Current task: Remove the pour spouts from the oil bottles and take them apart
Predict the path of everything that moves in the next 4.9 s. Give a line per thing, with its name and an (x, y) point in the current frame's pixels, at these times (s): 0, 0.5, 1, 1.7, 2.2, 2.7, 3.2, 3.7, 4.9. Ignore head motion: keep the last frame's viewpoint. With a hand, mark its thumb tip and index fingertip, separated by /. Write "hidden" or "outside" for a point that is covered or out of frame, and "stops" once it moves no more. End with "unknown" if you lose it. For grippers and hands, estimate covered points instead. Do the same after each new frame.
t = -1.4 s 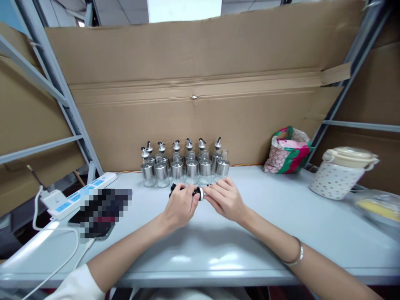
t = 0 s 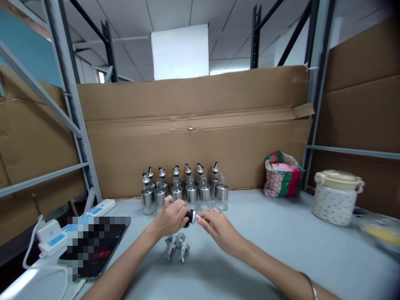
glass oil bottle with steel sleeve: (148, 198) (148, 198) (148, 198) (148, 198) (148, 198) (149, 200) (172, 206) (204, 263) (204, 273)
silver pour spout: (195, 217) (202, 207) (194, 234) (184, 243) (186, 239) (186, 239) (186, 247) hidden hidden
black rubber stopper: (189, 216) (166, 213) (166, 215) stops
silver pour spout: (146, 179) (146, 179) (146, 179) (146, 179) (146, 179) (145, 179) (163, 171) (204, 225) (207, 227)
black spout lever: (144, 174) (144, 174) (144, 174) (144, 174) (144, 174) (143, 175) (161, 163) (203, 214) (208, 215)
left hand: (185, 215)/(187, 213) (168, 215)/(164, 215) (181, 234)/(182, 221) (190, 258)/(193, 238) (173, 216)/(173, 205) (148, 180)/(145, 180) (167, 174)/(169, 174) (207, 231)/(208, 232) (204, 229)/(215, 255)
right hand: (197, 218)/(201, 228) (209, 210)/(204, 209) (200, 244)/(199, 243) (199, 253)/(192, 251) (201, 236)/(195, 231) (203, 235)/(202, 239) (197, 256)/(191, 248) unknown

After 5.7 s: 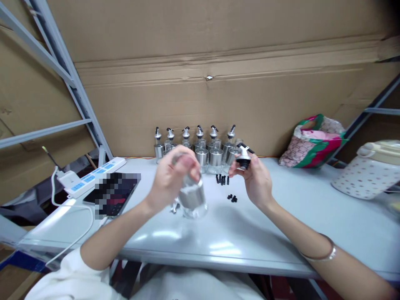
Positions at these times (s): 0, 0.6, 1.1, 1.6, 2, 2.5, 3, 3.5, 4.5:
glass oil bottle with steel sleeve: (192, 193) (155, 160) stops
silver pour spout: (243, 155) (230, 159) (224, 167) (215, 182) (208, 191) (207, 199) (198, 185) (202, 187) (205, 190)
black rubber stopper: (243, 163) (229, 167) (220, 178) (210, 188) (204, 195) (203, 204) (195, 191) (196, 188) (198, 190)
black spout lever: (246, 148) (232, 151) (226, 162) (220, 177) (214, 184) (232, 176) (232, 180) (231, 180) hidden
small black spout cap: hidden hidden hidden hidden hidden (213, 189) (199, 176) (209, 180) (218, 181)
left hand: (203, 169)/(202, 176) (157, 141)/(152, 140) (155, 141)/(152, 141) (220, 202)/(214, 182) (213, 201)/(209, 189) (207, 203)/(207, 197) (203, 197)/(195, 187) (203, 195)/(197, 184) (205, 200)/(201, 187)
right hand: (253, 157)/(238, 159) (236, 161)/(231, 148) (222, 172)/(228, 169) (213, 187)/(227, 187) (212, 194)/(212, 188) (236, 172)/(225, 180) (239, 182)/(229, 182) (232, 176)/(225, 175) (219, 182)/(219, 186)

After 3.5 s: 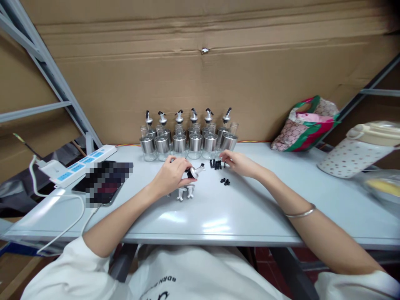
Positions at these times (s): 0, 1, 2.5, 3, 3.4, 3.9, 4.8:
silver pour spout: (195, 172) (198, 174) (198, 175) (197, 175) (198, 175) (198, 175) (204, 174)
small black spout cap: (202, 165) (211, 165) (221, 181) (221, 180) (220, 181) (221, 181) hidden
left hand: (196, 180)/(191, 169) (198, 184)/(194, 172) (197, 184)/(193, 172) (197, 184)/(193, 172) (197, 184)/(193, 172) (197, 184)/(193, 172) (200, 177)/(198, 176)
right hand: (225, 160)/(218, 159) (213, 166)/(213, 170) (232, 185)/(223, 182) (233, 188)/(219, 180) (226, 189)/(216, 182) (226, 188)/(218, 182) (209, 180)/(210, 174)

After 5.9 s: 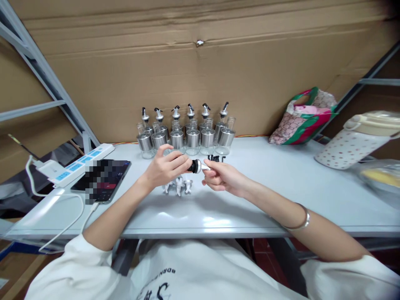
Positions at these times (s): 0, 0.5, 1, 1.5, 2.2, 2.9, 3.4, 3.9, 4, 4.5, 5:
silver pour spout: (201, 167) (197, 164) (197, 170) (197, 175) (197, 176) (197, 176) (198, 178) hidden hidden hidden hidden
black rubber stopper: (194, 166) (189, 162) (162, 164) (164, 166) (163, 166) (166, 163) (165, 164) (164, 167) (164, 167) hidden hidden
left hand: (192, 169)/(190, 165) (183, 161)/(183, 156) (162, 165)/(160, 163) (162, 166)/(166, 165) (158, 160)/(165, 159) (170, 166)/(169, 158) (180, 165)/(179, 155) (190, 197)/(192, 178) (190, 196)/(191, 181) (187, 189)/(190, 183) (190, 189)/(195, 183)
right hand: (201, 158)/(215, 175) (204, 165)/(209, 180) (203, 171)/(198, 167) (202, 174)/(197, 171) (202, 176)/(197, 171) (202, 176)/(197, 172) (200, 180)/(204, 180) (199, 194)/(187, 186) (199, 194)/(185, 188) (200, 181)/(190, 175) (230, 122)/(230, 114)

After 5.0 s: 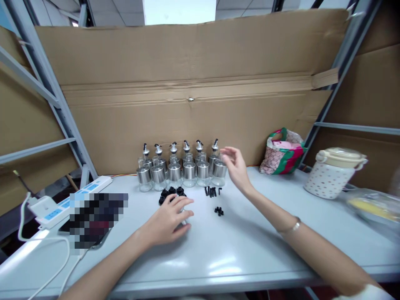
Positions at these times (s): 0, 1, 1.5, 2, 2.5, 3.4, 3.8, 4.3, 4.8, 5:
glass oil bottle with steel sleeve: (212, 164) (225, 179) (203, 237) (204, 236) (205, 235) (232, 168) (220, 166) (212, 165) stops
silver pour spout: (215, 147) (243, 151) (205, 208) (205, 203) (225, 199) (239, 136) (227, 143) (230, 148) (201, 213) (197, 212)
black spout lever: (216, 142) (247, 143) (207, 199) (206, 193) (233, 189) (240, 130) (228, 137) (231, 143) (196, 206) (195, 204)
left hand: (189, 226)/(194, 220) (213, 244)/(202, 205) (217, 260)/(207, 229) unknown
right hand: (221, 158)/(221, 151) (239, 152)/(236, 148) (206, 220)/(196, 209) (212, 207)/(199, 197) (230, 211)/(217, 194) (233, 137)/(238, 136) (221, 143)/(226, 140) (226, 152)/(227, 146) (200, 217)/(198, 213) (202, 215)/(199, 213)

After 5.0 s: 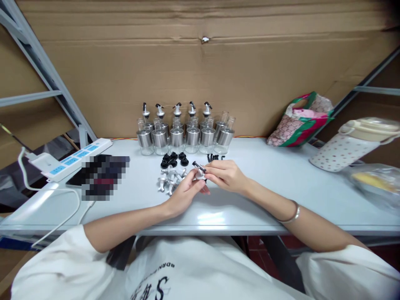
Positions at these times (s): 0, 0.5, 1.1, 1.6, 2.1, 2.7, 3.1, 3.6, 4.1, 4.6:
silver pour spout: (200, 174) (203, 184) stops
black spout lever: (199, 166) (208, 175) (225, 148) (230, 163) (230, 163) (230, 162) (229, 161) (227, 158) (224, 163) (222, 160)
left hand: (208, 179)/(207, 174) (214, 193)/(206, 189) stops
right hand: (205, 177)/(201, 176) (205, 183)/(203, 174) (222, 150)/(219, 149) (229, 157)/(224, 158) (226, 156)/(224, 157) (228, 156)/(227, 156) (225, 161)/(224, 159) (231, 157)/(225, 161) (229, 159)/(222, 162) (226, 160)/(221, 164)

